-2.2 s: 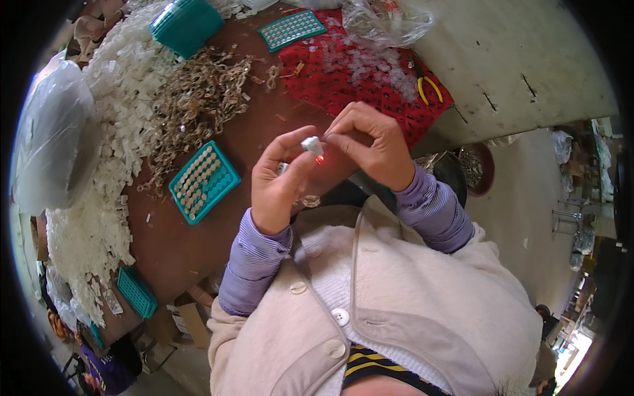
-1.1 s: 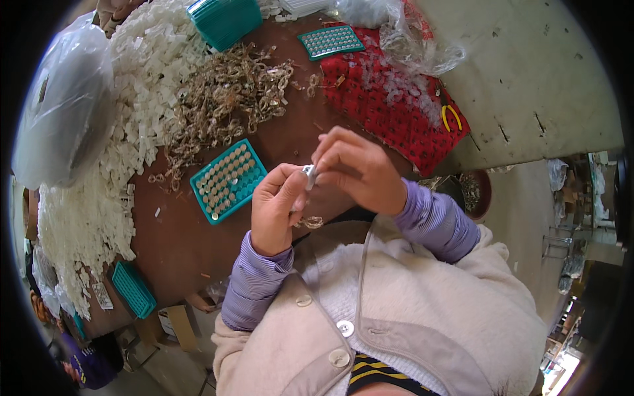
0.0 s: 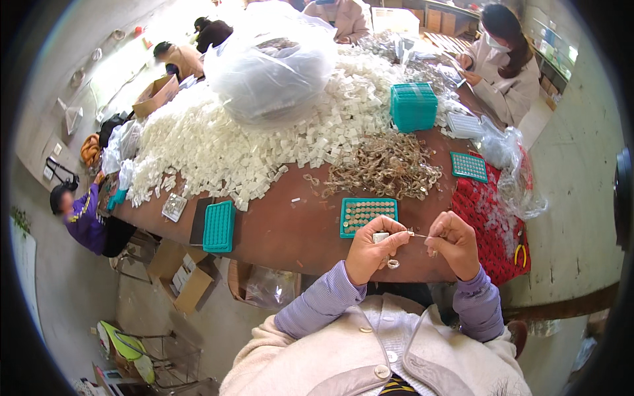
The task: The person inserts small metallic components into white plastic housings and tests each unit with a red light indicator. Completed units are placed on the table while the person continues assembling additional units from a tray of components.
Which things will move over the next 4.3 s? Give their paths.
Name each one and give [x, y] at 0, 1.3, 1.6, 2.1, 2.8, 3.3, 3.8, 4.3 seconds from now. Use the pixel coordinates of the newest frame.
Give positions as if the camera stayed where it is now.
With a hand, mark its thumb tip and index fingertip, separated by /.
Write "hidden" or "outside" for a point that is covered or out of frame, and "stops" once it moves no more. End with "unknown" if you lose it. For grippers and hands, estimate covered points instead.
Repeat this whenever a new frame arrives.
white plastic housing with LED wire: [380, 238] [332, 226] [350, 243] [348, 247] [365, 258] [359, 258] [318, 249] [330, 252]
white hinged plastic housing: hidden [360, 223] [376, 235] [377, 229] [389, 244] [383, 246] [339, 230] [354, 233]
coiled LED wire with circuit board: [420, 237] [389, 234] [392, 247] [390, 259] [395, 261] [388, 266] [354, 260] [359, 257]
left hand: [406, 236]/[402, 234] [349, 223]/[348, 217] [368, 237]/[371, 220] [372, 247]/[372, 235] [387, 259]/[383, 251] [381, 256]/[379, 259] [332, 237]/[340, 235] [350, 246]/[352, 235]
right hand: [424, 242]/[434, 237] [390, 228]/[390, 228] [392, 239]/[391, 238] [386, 247]/[390, 251] [399, 262]/[401, 261] [395, 262]/[398, 262] [370, 229]/[368, 226] [368, 241]/[370, 238]

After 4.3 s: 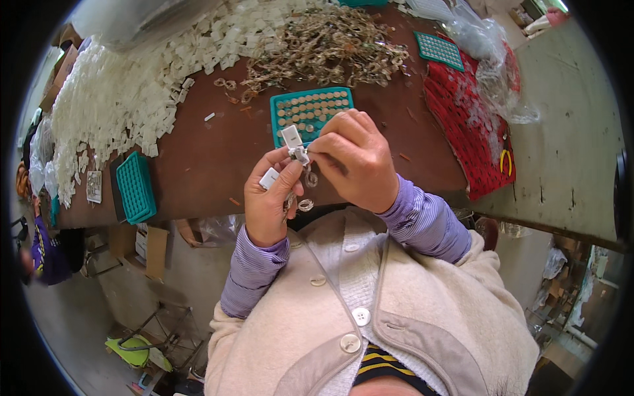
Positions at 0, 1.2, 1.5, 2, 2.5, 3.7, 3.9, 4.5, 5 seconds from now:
white plastic housing with LED wire: [268, 179] [287, 180] [302, 178] [315, 176] [395, 152] [371, 147] [371, 154] [373, 162] [312, 160]
white hinged plastic housing: [295, 145] [318, 149] [335, 149] [356, 160] [424, 155] [403, 151] [381, 143] hidden hidden
coiled LED wire with circuit board: [310, 176] [320, 188] [333, 186] [356, 191] [418, 172] [407, 180] [359, 180] hidden hidden
coiled LED wire with circuit board: hidden hidden hidden hidden hidden hidden hidden [404, 129] [355, 144]
left hand: [294, 164]/[294, 147] [319, 170]/[315, 155] [334, 169]/[333, 153] [346, 171]/[349, 155] [419, 154]/[418, 155] [390, 135]/[397, 151] [369, 113]/[388, 140] [400, 143]/[404, 134] [346, 142]/[344, 130]
right hand: [318, 155]/[321, 150] [326, 160]/[331, 156] [347, 168]/[349, 155] [365, 157]/[373, 151] [433, 167]/[444, 160] [421, 141]/[425, 134] [403, 71]/[408, 62] [406, 139]/[419, 112] [362, 151]/[367, 144]

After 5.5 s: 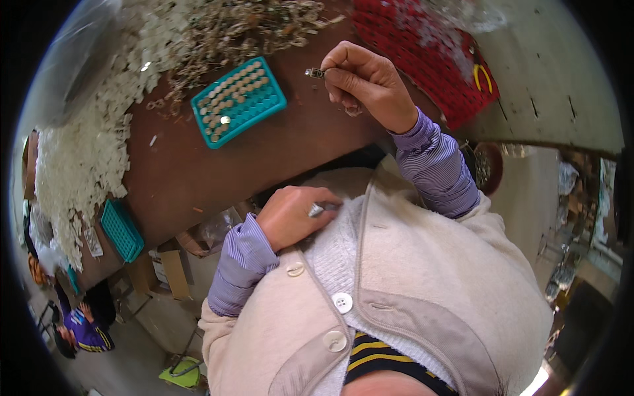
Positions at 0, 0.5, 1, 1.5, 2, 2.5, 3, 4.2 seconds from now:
white plastic housing with LED wire: [316, 210] [287, 202] [250, 193] [124, 190] [145, 205] stops
white hinged plastic housing: hidden hidden hidden hidden hidden [143, 159] [147, 157] [248, 134]
coiled LED wire with circuit board: [281, 174] [277, 184] [273, 192] [173, 178] stops
coiled LED wire with circuit board: [337, 89] [401, 121] [359, 139] [296, 149] [301, 150] [319, 160] [307, 166] [271, 154]
left hand: [332, 215]/[333, 204] [301, 136]/[294, 130] [265, 172]/[253, 169] [137, 171]/[135, 173] [128, 179]/[117, 185] [127, 168]/[125, 170] [143, 164]/[133, 166] [256, 155]/[240, 140]
right hand: [332, 75]/[329, 75] [403, 105]/[399, 106] [360, 127]/[359, 127] [296, 138]/[290, 140] [302, 140]/[296, 141] [316, 150]/[313, 150] [306, 156]/[301, 156] [264, 150]/[269, 152]

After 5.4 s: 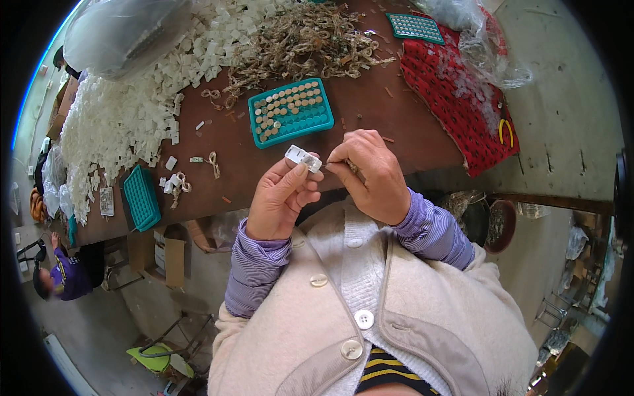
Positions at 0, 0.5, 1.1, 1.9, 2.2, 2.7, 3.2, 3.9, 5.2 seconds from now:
white hinged plastic housing: [303, 158] [303, 155] [253, 142] [281, 135] [289, 133] [293, 144] [252, 146] [317, 146] [382, 138]
coiled LED wire with circuit board: [331, 166] [314, 175] [275, 162] hidden hidden hidden [267, 167] [316, 176] [375, 171]
left hand: [296, 165]/[308, 159] [305, 177]/[307, 164] [241, 157]/[253, 141] [276, 153]/[278, 134] [287, 156]/[287, 135] [294, 167]/[291, 145] [249, 159]/[253, 150] [313, 163]/[317, 148] [373, 144]/[381, 141]
right hand: [331, 169]/[334, 163] [315, 179]/[314, 168] [286, 131]/[280, 128] [295, 144]/[295, 134] [300, 143]/[299, 139] [297, 153]/[286, 148] [279, 137]/[269, 133] [325, 141]/[316, 126] [398, 136]/[405, 132]

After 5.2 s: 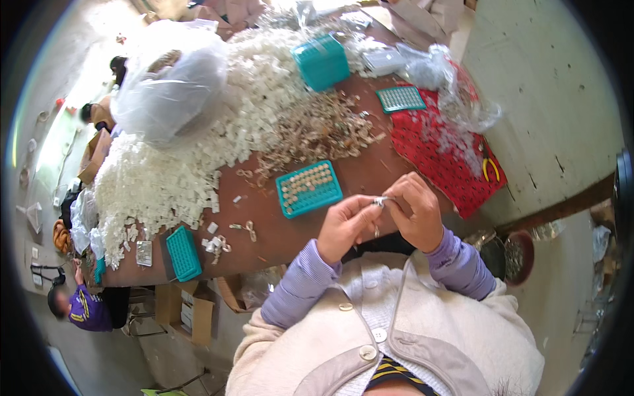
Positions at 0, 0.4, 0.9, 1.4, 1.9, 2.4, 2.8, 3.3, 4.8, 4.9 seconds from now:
white hinged plastic housing: [379, 202] [392, 191] [419, 183] [410, 172] [417, 178] [400, 172] [396, 171] [394, 187] [330, 199] [320, 204]
coiled LED wire with circuit board: [376, 228] [393, 205] hidden hidden hidden hidden hidden [398, 204] hidden hidden
left hand: [372, 207]/[379, 204] [390, 194]/[391, 190] [415, 181]/[418, 187] [405, 175]/[406, 167] [410, 181]/[412, 174] [394, 174]/[396, 165] [389, 171]/[397, 163] [384, 181]/[395, 180] [351, 186]/[355, 183] [345, 193]/[346, 188]
right hand: [388, 198]/[391, 195] [400, 200]/[407, 192] [422, 191]/[427, 183] [415, 178]/[413, 158] [417, 185]/[423, 174] [434, 145]/[435, 140] [435, 145]/[437, 145] [413, 186]/[416, 180] [371, 189]/[373, 185] [367, 195]/[369, 190]

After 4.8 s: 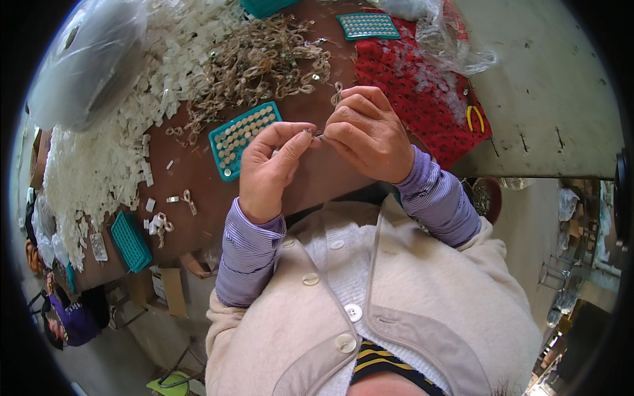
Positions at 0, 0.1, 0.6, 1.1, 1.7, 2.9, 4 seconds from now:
white hinged plastic housing: [276, 154] [264, 163] [268, 190] [239, 199] [253, 210] hidden [223, 212]
white hinged plastic housing: hidden hidden hidden hidden hidden [150, 170] [243, 180]
coiled LED wire with circuit board: [319, 137] [311, 143] [310, 164] [264, 171] [291, 184] [283, 178] [255, 192]
left hand: [303, 135]/[309, 131] [296, 145]/[297, 138] [286, 165]/[287, 153] [257, 178]/[256, 165] [275, 192]/[273, 173] [152, 175]/[143, 179] [250, 196]/[232, 186]
right hand: [331, 138]/[334, 134] [326, 146]/[328, 141] [315, 166]/[318, 160] [275, 173]/[274, 172] [293, 183]/[296, 181] [296, 175]/[293, 175] [262, 197]/[264, 197]

